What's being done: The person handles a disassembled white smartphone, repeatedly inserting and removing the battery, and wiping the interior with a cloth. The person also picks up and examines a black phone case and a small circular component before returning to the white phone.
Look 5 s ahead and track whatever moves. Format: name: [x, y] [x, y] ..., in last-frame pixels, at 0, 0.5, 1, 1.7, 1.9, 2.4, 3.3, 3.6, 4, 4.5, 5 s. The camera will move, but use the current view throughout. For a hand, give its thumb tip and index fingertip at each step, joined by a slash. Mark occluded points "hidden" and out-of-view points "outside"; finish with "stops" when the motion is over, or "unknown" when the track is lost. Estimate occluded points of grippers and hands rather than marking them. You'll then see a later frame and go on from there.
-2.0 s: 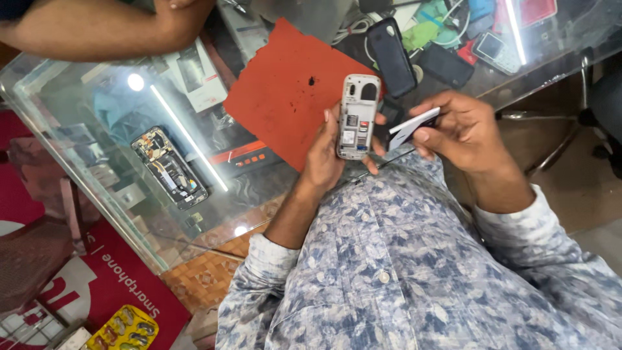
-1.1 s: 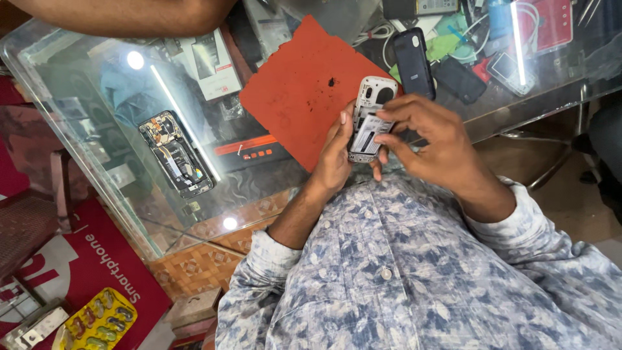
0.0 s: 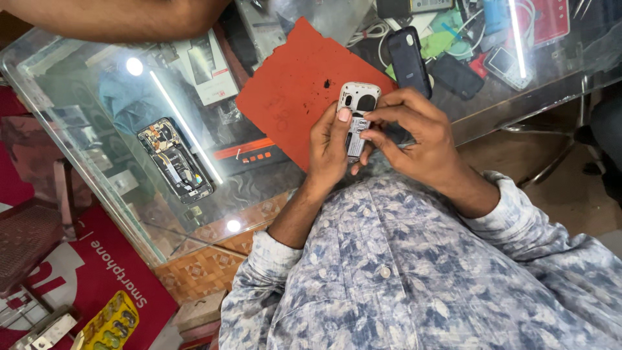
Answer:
white feature phone with open back: [357, 119] [345, 116] [327, 108] [345, 95] [355, 95] [383, 114] [364, 111] [368, 111] [370, 113] [369, 114] [384, 122]
white labelled phone battery: [357, 137] [349, 134] [332, 120] [351, 106] hidden hidden hidden hidden hidden hidden hidden
black phone back cover: [408, 61] [408, 61] [419, 54] [385, 95] [357, 102] [389, 118] [371, 113] [375, 113] [377, 114] [375, 115] [388, 126]
left hand: [342, 112]/[364, 113] [337, 115]/[355, 114] [311, 109]/[331, 92] [352, 114]/[345, 75] [368, 112]/[360, 80] [389, 133]/[387, 114] [378, 120]/[381, 105] [380, 124]/[382, 108] [384, 125]/[383, 105] [379, 123]/[385, 107] [385, 139]/[387, 120]
right hand: [367, 135]/[370, 116] [359, 140]/[357, 125] [409, 92]/[418, 77] [401, 103]/[400, 105] [379, 119]/[378, 111] [394, 111]/[392, 92] [365, 165]/[377, 84] [368, 154]/[378, 81] [373, 157]/[375, 82] [371, 161]/[374, 84] [397, 120]/[390, 91]

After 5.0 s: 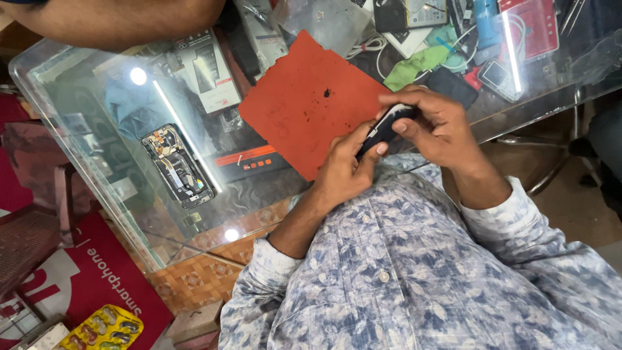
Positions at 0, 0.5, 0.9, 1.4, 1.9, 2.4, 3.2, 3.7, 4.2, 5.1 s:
white feature phone with open back: [382, 128] [369, 121] [380, 120] [388, 122] [381, 109] [390, 104] [401, 112] [404, 117] [400, 109] [372, 123]
black phone back cover: [386, 132] [376, 125] [403, 119] [433, 122] [427, 97] [450, 90] [445, 103] [440, 110] [437, 99] [460, 69]
left hand: [382, 146]/[384, 127] [359, 122]/[379, 115] [369, 119]/[387, 117] [380, 115]/[386, 108] [380, 106]/[390, 102] [389, 105]/[394, 92] [408, 116]/[396, 87] [409, 126]/[403, 91] [398, 120]/[398, 93] [345, 106]/[384, 113]
right hand: [394, 126]/[387, 99] [377, 135]/[387, 87] [369, 159]/[409, 78] [397, 154]/[403, 107] [405, 149]/[404, 115] [414, 142]/[412, 115] [420, 148]/[420, 116] [417, 156]/[420, 109] [411, 153]/[418, 112] [375, 169]/[390, 111]

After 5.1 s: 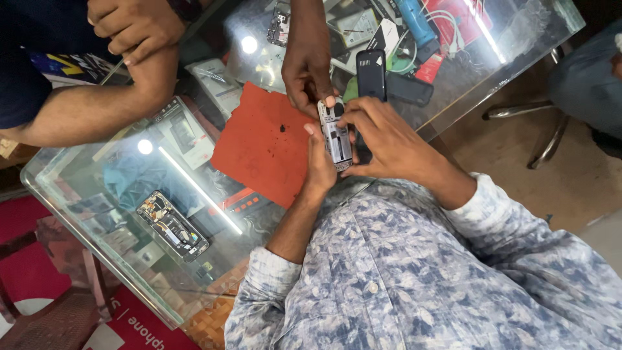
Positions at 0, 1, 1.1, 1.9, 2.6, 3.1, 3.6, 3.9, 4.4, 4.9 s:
white feature phone with open back: [335, 134] [331, 133] [329, 133] [321, 128] [321, 122] [332, 123] [329, 126] [311, 124] [314, 99] [366, 138]
white labelled phone battery: [337, 144] [361, 130] [376, 116] hidden hidden hidden hidden hidden hidden hidden
black phone back cover: [371, 75] [371, 75] [371, 75] [371, 75] [371, 75] [371, 75] [371, 75] [371, 75] [324, 113] [373, 141]
black and white phone battery: [386, 37] [386, 37] [386, 37] [384, 44] [359, 91] [338, 124] [326, 138] [319, 135] hidden hidden
left hand: [303, 127]/[346, 120] [298, 125]/[338, 118] [296, 125]/[337, 118] [290, 122]/[330, 103] [289, 115]/[329, 95] [304, 111]/[344, 111] [307, 115]/[333, 117] [302, 116]/[319, 111] [329, 113]/[327, 99] [376, 145]/[380, 126]
right hand: [346, 178]/[341, 122] [372, 122]/[387, 109] [383, 106]/[400, 101] [379, 62]/[395, 19] [370, 111]/[357, 68] [348, 127]/[346, 101] [336, 142]/[327, 120] [352, 124]/[350, 96] [351, 120]/[347, 108] [379, 109]/[374, 102]

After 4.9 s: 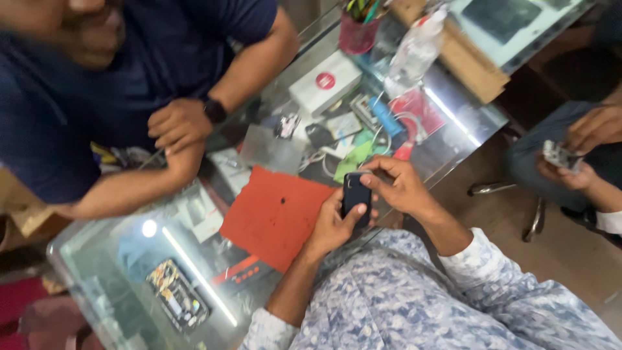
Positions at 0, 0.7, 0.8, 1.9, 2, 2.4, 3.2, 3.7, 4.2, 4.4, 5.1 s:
white feature phone with open back: [356, 200] [393, 185] [403, 166] hidden hidden hidden hidden hidden hidden hidden hidden
black phone back cover: [358, 199] [395, 183] [402, 164] hidden hidden hidden hidden hidden hidden hidden hidden
white keypad phone: hidden hidden hidden hidden hidden hidden [436, 135] [414, 134] [344, 169] [340, 169] [302, 191]
red-orange work mat: [275, 216] [275, 216] [275, 216] [275, 216] [275, 216] [275, 216] [276, 202] [260, 199] [233, 230] [220, 233] [220, 233]
left hand: [365, 206]/[367, 190] [393, 201]/[391, 192] [393, 180]/[399, 166] [279, 200]/[273, 185] [281, 199]/[275, 185] [270, 198]/[272, 190] [249, 203]/[235, 191] [226, 216]/[217, 193] [190, 236]/[185, 215] [230, 214]/[218, 201] [314, 208]/[296, 176]
right hand: [364, 176]/[360, 171] [396, 184]/[393, 179] [419, 159]/[409, 155] unknown

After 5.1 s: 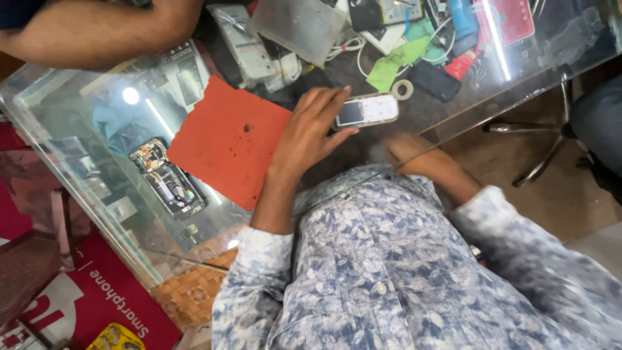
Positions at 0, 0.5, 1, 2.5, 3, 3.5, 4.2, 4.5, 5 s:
white labelled phone battery: hidden hidden hidden hidden hidden hidden hidden [337, 145] [261, 166]
white keypad phone: [365, 111] [297, 144] [297, 144] [295, 186] [301, 184] [271, 250] [321, 190] [314, 174] [249, 162]
red-orange work mat: [238, 139] [253, 143] [283, 152] [277, 142] stops
black phone front housing: hidden [452, 107] [388, 97] [341, 144] [346, 139] [346, 147] [345, 134] hidden hidden
left hand: [353, 132]/[344, 86] [259, 118]/[214, 83] [296, 132]/[269, 98] [332, 151]/[329, 132] [328, 148]/[329, 134] [331, 163]/[331, 142] [334, 157]/[335, 139] [307, 136]/[309, 127] [243, 135]/[242, 134]
right hand: [393, 158]/[381, 142] [460, 111]/[469, 93] [400, 106]/[402, 85] [354, 143]/[343, 130] [353, 139]/[345, 129] [360, 153]/[351, 137] [374, 133]/[366, 121] [361, 149]/[352, 145] [430, 134]/[441, 131]

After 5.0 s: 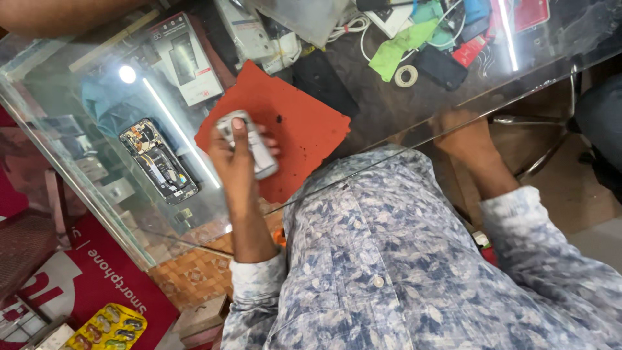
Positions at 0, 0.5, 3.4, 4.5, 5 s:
white labelled phone battery: [259, 154] [249, 153] [319, 107] hidden hidden
white keypad phone: [247, 145] [244, 146] [320, 96] [295, 147] [295, 147]
left hand: [240, 121]/[240, 121] [251, 140]/[241, 120] [341, 98]/[313, 72] [349, 89]/[346, 84] [340, 93]/[336, 82]
right hand: [429, 127]/[441, 124] [445, 94]/[450, 89] outside outside unknown

